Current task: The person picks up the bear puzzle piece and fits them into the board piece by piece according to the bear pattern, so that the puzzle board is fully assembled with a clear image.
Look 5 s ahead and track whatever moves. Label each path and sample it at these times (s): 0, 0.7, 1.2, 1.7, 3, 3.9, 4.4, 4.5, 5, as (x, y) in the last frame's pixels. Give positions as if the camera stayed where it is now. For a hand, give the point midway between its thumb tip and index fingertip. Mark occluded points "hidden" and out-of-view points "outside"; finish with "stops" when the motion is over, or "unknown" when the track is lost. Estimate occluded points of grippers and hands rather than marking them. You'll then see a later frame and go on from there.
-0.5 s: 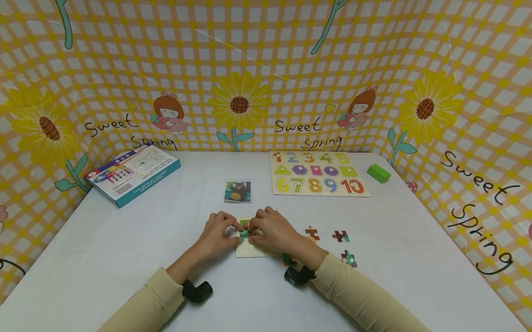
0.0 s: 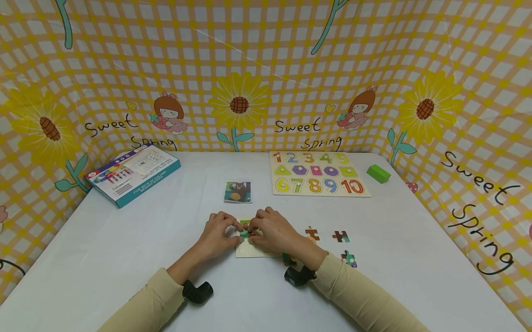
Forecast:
brown and orange bear torso jigsaw piece: (313, 233) (313, 233) hidden hidden (312, 235) (301, 232) (286, 231) (283, 232) (267, 235)
right hand: (264, 235) (270, 231) (297, 227) (319, 228) (329, 235) (319, 230) (303, 230) (300, 231) (285, 233)

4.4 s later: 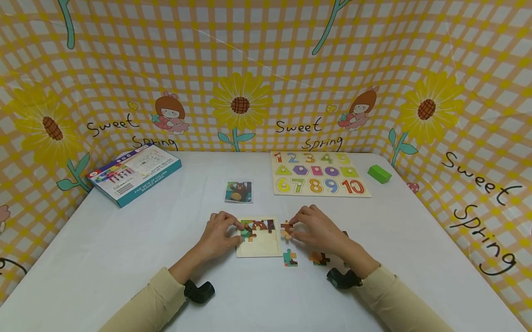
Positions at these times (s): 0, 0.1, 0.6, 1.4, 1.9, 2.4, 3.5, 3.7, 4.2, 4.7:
brown and orange bear torso jigsaw piece: (287, 231) (283, 232) (268, 235) (259, 236) stops
right hand: (304, 230) (301, 231) (286, 233) (277, 233) (276, 234) (276, 234) (277, 234) (277, 234) (278, 234) (297, 228)

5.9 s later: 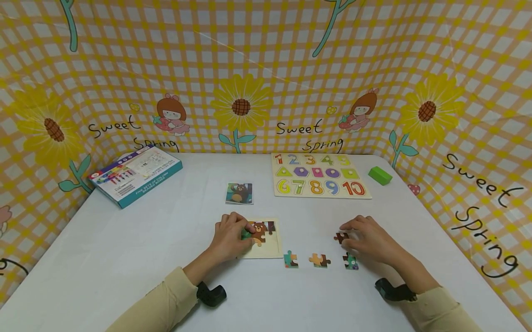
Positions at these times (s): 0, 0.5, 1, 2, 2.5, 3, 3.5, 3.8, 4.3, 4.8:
dark brown jigsaw piece with teal corner: (343, 238) (343, 238) (342, 238) (343, 237) (343, 237) (340, 234) (323, 228) (310, 228) (290, 231) (275, 234)

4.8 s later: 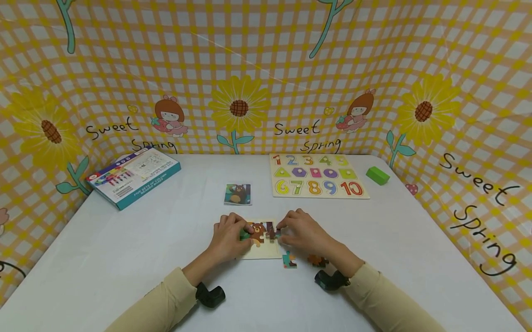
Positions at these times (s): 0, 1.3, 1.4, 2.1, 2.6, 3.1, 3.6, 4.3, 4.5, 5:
left hand: (266, 236) (267, 237) (267, 237) (278, 235) (279, 236) (279, 236) (279, 234) (257, 238) (257, 241) (257, 243)

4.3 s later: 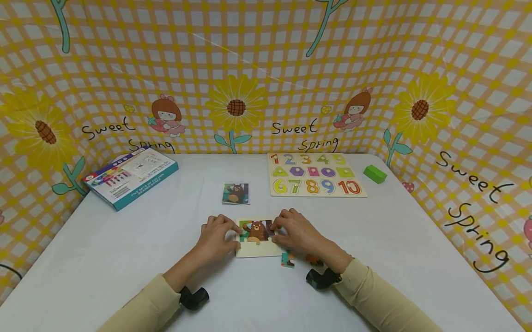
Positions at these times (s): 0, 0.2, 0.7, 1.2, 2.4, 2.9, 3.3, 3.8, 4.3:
teal jigsaw corner piece with bear foot: (288, 259) (288, 259) (288, 259) (288, 259) (288, 259) (288, 258) (288, 256) (272, 246) (257, 243)

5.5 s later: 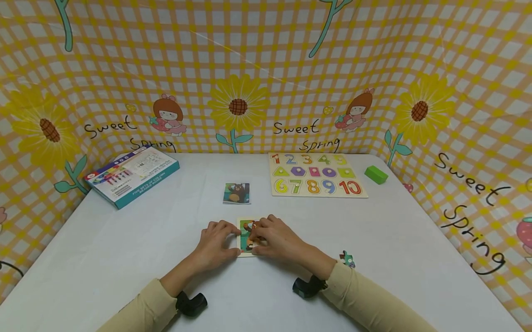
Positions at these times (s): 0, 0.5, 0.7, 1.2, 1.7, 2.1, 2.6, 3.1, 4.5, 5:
right hand: (267, 244) (267, 245) (267, 245) (267, 245) (266, 246) (267, 245) (267, 245) (276, 244) (335, 259) (335, 258)

